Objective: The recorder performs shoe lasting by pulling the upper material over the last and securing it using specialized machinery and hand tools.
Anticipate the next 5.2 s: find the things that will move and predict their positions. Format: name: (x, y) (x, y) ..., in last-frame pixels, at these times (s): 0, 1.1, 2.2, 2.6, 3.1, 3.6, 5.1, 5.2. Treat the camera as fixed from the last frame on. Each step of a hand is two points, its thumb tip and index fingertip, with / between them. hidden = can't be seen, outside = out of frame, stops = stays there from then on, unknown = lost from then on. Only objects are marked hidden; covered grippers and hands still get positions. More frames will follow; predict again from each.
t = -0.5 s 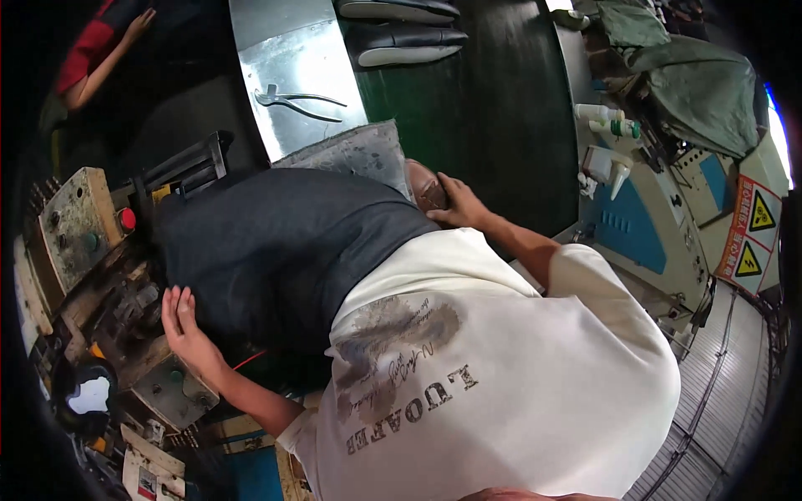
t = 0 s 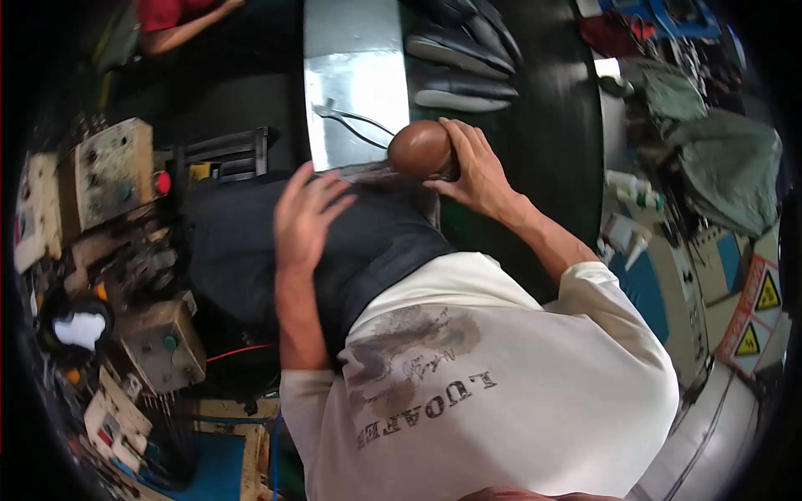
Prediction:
brown shoe with white insole: (421, 152) (273, 270) (261, 295) (145, 244) (69, 335) (72, 325) (59, 339) hidden
black shoe with white insole: (79, 329) (79, 329) (79, 329) (80, 327) (168, 425) (235, 411) (210, 301) (218, 290)
left hand: (307, 184)/(319, 168) (198, 272)/(191, 256) (227, 313)/(226, 305) (78, 324)/(83, 301) (188, 433)/(168, 386) (245, 427)/(231, 380) (211, 306)/(210, 286) (216, 292)/(216, 273)
right hand: (435, 187)/(443, 129) (209, 253)/(204, 238) (318, 292)/(285, 315) (218, 259)/(169, 269) (113, 331)/(89, 345) (118, 326)/(94, 338) (135, 235)/(110, 236) (228, 149)/(207, 134)

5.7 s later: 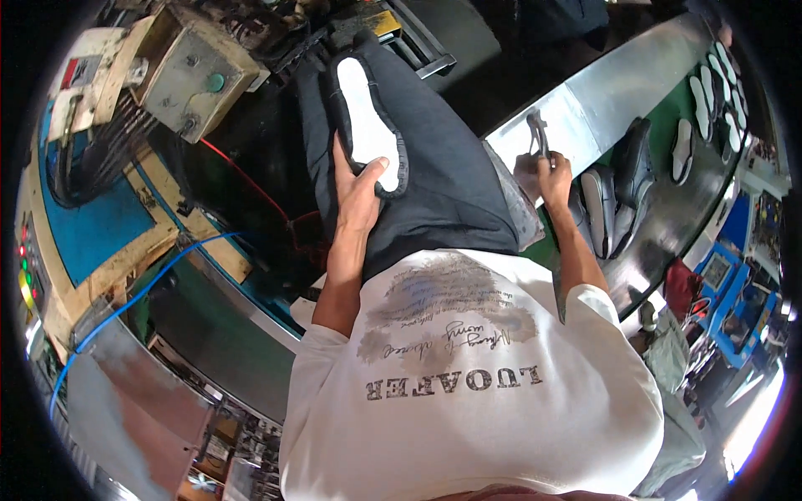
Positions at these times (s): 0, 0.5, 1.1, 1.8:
metal lasting pliers: (540, 139) (403, 161) (405, 149) (377, 153)
left hand: (385, 163)/(348, 127) (391, 183)/(351, 136) (373, 156)/(359, 129) (397, 176)/(352, 138)
right hand: (542, 157)/(544, 154) (433, 169)/(455, 179) (434, 155)/(447, 145) (408, 174)/(426, 167)

